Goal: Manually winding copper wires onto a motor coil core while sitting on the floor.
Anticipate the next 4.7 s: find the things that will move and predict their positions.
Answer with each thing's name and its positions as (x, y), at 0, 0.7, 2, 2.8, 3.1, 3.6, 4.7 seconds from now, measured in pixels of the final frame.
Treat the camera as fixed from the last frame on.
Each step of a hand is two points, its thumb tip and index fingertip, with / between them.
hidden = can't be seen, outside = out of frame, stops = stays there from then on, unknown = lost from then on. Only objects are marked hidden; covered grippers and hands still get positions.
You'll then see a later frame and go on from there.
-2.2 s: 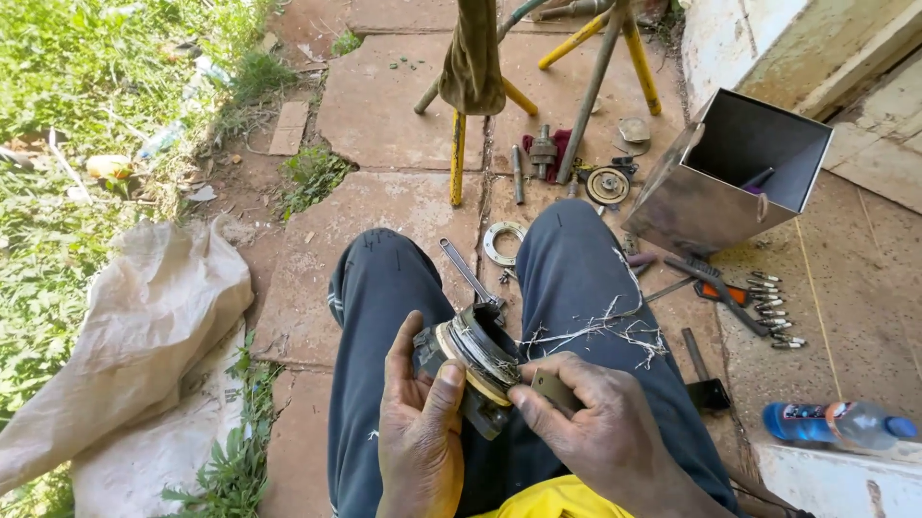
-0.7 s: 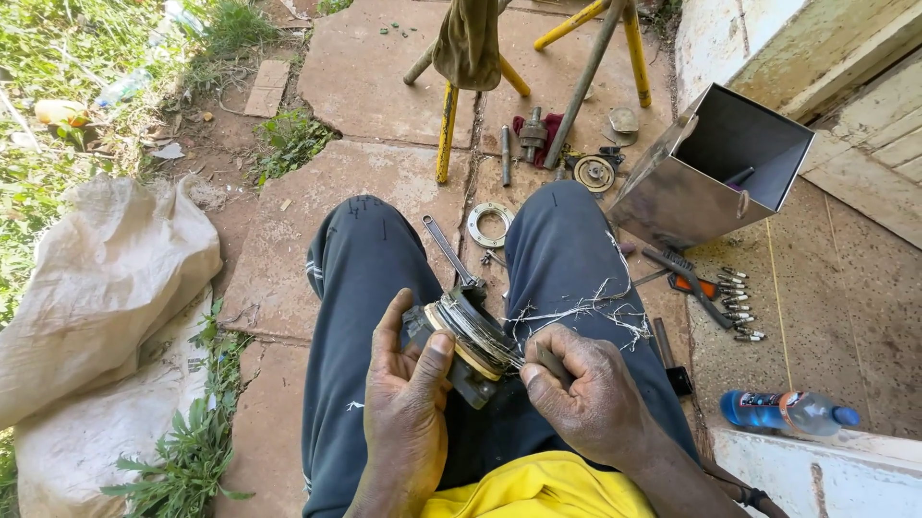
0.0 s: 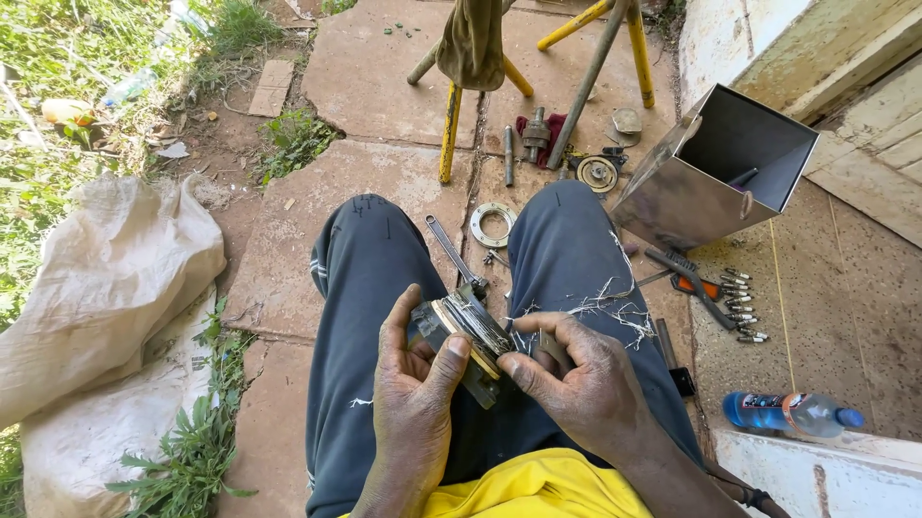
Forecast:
short flat metal hacksaw blade: (552, 350) (553, 354) (534, 363) (525, 349) (546, 354) (550, 349) (551, 359)
left hand: (463, 347)/(412, 291) (482, 356)/(422, 290) (487, 354)/(432, 286) (487, 359)/(431, 288) (494, 361)/(443, 289) (507, 380)/(469, 299) (497, 377)/(457, 295)
right hand: (509, 372)/(520, 331) (523, 363)/(527, 361) (514, 379)/(521, 372) (519, 354)/(520, 337) (531, 353)/(530, 355) (525, 363)/(519, 316) (536, 371)/(538, 364)

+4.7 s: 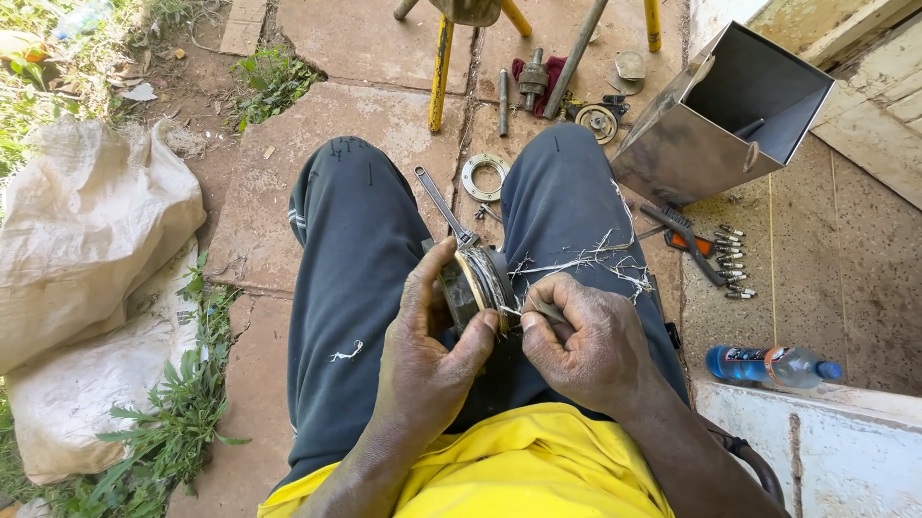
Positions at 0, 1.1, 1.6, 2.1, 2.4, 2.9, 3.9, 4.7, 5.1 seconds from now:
black motor coil core with wire windings: (473, 289) (455, 285) (464, 275) (474, 284) (485, 285) (491, 299) (487, 343) (498, 358) (498, 356)
short flat metal hacksaw blade: (549, 312) (584, 314) (550, 324) (566, 325) (647, 290) (594, 276) (525, 343) (528, 355) (529, 356)
left hand: (492, 329)/(452, 244) (421, 286)/(400, 228) (459, 308)/(413, 228) (475, 314)/(429, 230) (503, 333)/(454, 237) (478, 356)/(472, 252) (486, 329)/(484, 307) (486, 317)/(490, 316) (487, 315)/(489, 312)
right hand: (532, 324)/(535, 317) (551, 332)/(548, 293) (510, 320)/(512, 308) (529, 331)/(528, 324) (610, 289)/(611, 274) (602, 290)/(567, 263) (541, 350)/(530, 329) (544, 363)/(534, 344) (548, 366)/(534, 345)

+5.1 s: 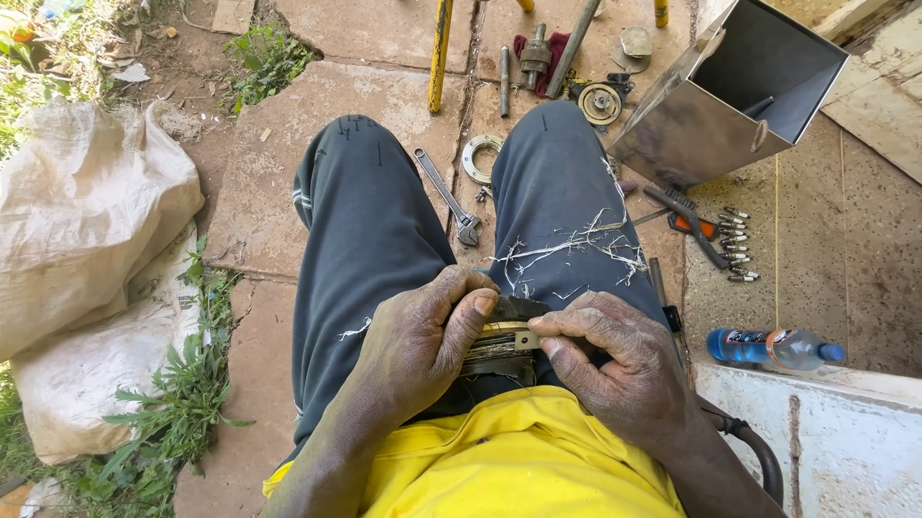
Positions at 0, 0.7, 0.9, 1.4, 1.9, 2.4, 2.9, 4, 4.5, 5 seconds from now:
short flat metal hacksaw blade: (532, 340) (523, 347) (542, 337) (523, 349) (526, 349) (536, 353) (535, 352) (517, 355) (544, 338) (529, 355)
right hand: (551, 350)/(537, 329) (520, 355)/(523, 341) (556, 349)/(552, 329) (533, 359)/(525, 340) (541, 361)/(533, 342) (546, 369)/(549, 351) (545, 368)/(546, 353) (531, 369)/(522, 352) (549, 361)/(549, 327) (540, 372)/(533, 344)

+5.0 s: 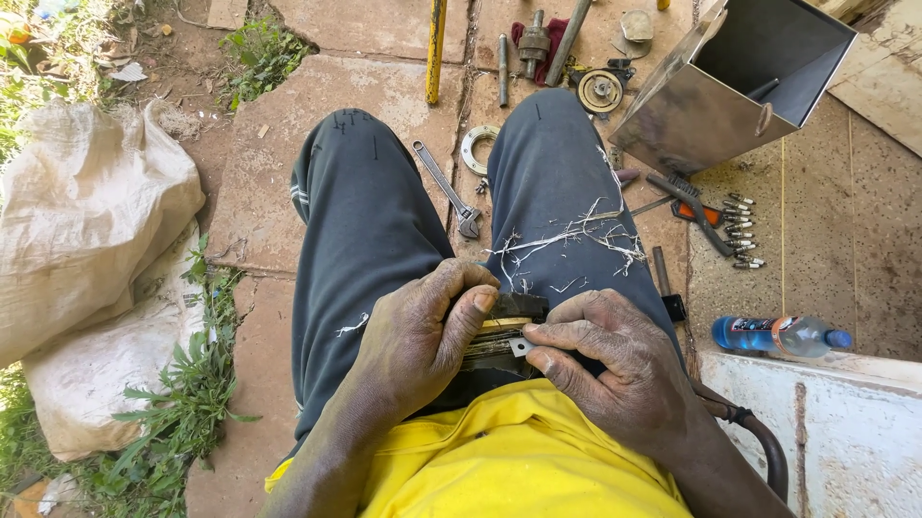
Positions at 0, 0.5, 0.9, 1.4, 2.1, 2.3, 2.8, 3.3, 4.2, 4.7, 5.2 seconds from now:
black motor coil core with wire windings: (498, 335) (497, 338) (487, 345) (488, 346) (486, 348) (482, 347) (495, 347) (499, 332) (508, 341) stops
short flat metal hacksaw blade: (526, 347) (531, 345) (531, 344) (527, 346) (520, 356) (519, 360) (532, 357) (544, 337) (544, 354) (549, 352) (535, 353)
left hand: (488, 294)/(491, 290) (485, 291)/(489, 320) (492, 324)/(504, 307) (490, 306)/(507, 306) (494, 305)/(502, 310) (492, 304)/(501, 311) (509, 299)/(504, 310) (500, 304)/(514, 291) (502, 270)/(511, 294) (498, 266)/(513, 290) (499, 267)/(506, 294)
right hand: (537, 364)/(530, 336) (533, 366)/(536, 337) (540, 365)/(539, 341) (541, 360)/(539, 341) (519, 362)/(515, 344) (521, 361)/(514, 344) (529, 362)/(527, 344) (556, 349)/(560, 331) (540, 360)/(538, 344) (550, 359)/(548, 343) (535, 356)/(531, 335)

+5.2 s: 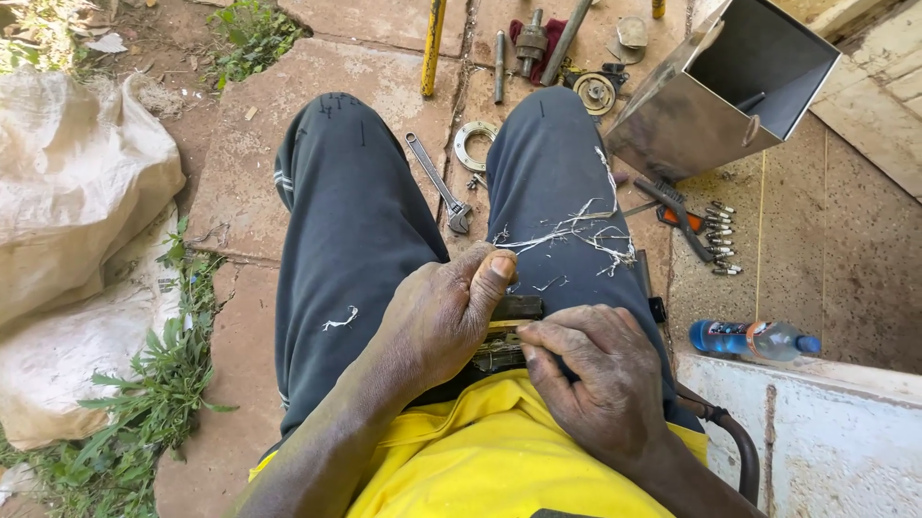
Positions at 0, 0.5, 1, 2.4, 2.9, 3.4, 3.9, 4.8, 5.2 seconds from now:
short flat metal hacksaw blade: (530, 347) (515, 343) (533, 333) (519, 349) (530, 353) (535, 336) (519, 346) (533, 345) (506, 354)
left hand: (500, 258)/(503, 286) (509, 263)/(502, 278) (511, 280)/(518, 291) (506, 299)/(486, 320) (524, 306)/(502, 319) (495, 292)/(492, 323) (502, 294)/(497, 321) (508, 293)/(493, 327) (518, 293)/(514, 317)
right hand: (530, 349)/(528, 329) (517, 352)/(514, 331) (542, 348)/(539, 327) (518, 357)/(516, 339) (534, 359)/(531, 338) (548, 350)/(544, 329) (519, 352)/(512, 329) (543, 356)/(542, 338) (512, 370)/(502, 346)

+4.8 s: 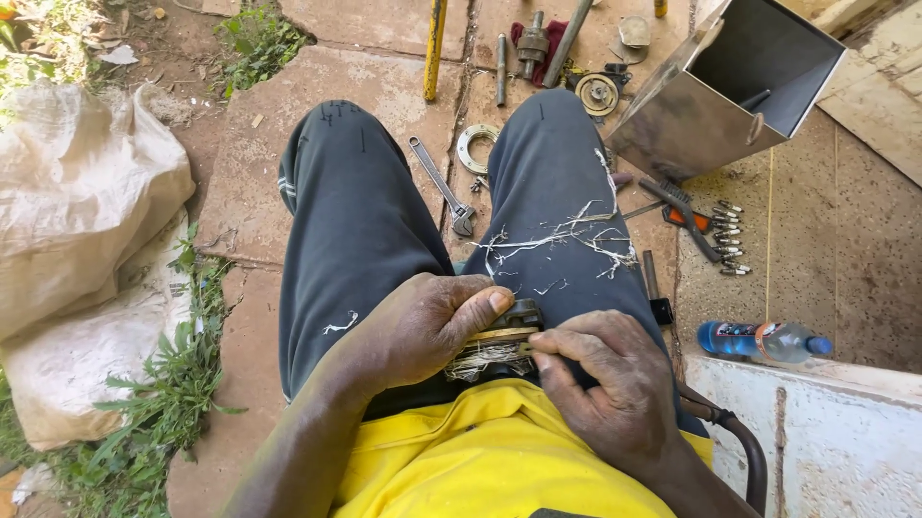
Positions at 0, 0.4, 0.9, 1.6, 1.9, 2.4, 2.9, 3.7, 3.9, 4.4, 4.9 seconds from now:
short flat metal hacksaw blade: (532, 348) (505, 358) (542, 338) (547, 345) (512, 354) (549, 345) (547, 343) (544, 347) (528, 351) (542, 345) (549, 342)
left hand: (504, 297)/(492, 331) (515, 297)/(513, 321) (494, 288)/(496, 325) (500, 312)/(508, 313) (510, 323)/(509, 321) (505, 312)/(507, 318) stops
right hand: (542, 359)/(540, 341) (512, 374)/(500, 350) (554, 349)/(552, 330) (556, 355)/(554, 338) (510, 366)/(512, 348) (557, 359)/(556, 337) (555, 356)/(556, 335) (555, 359)/(549, 337) (536, 362)/(530, 341) (553, 355)/(546, 333) (560, 353)/(559, 337)

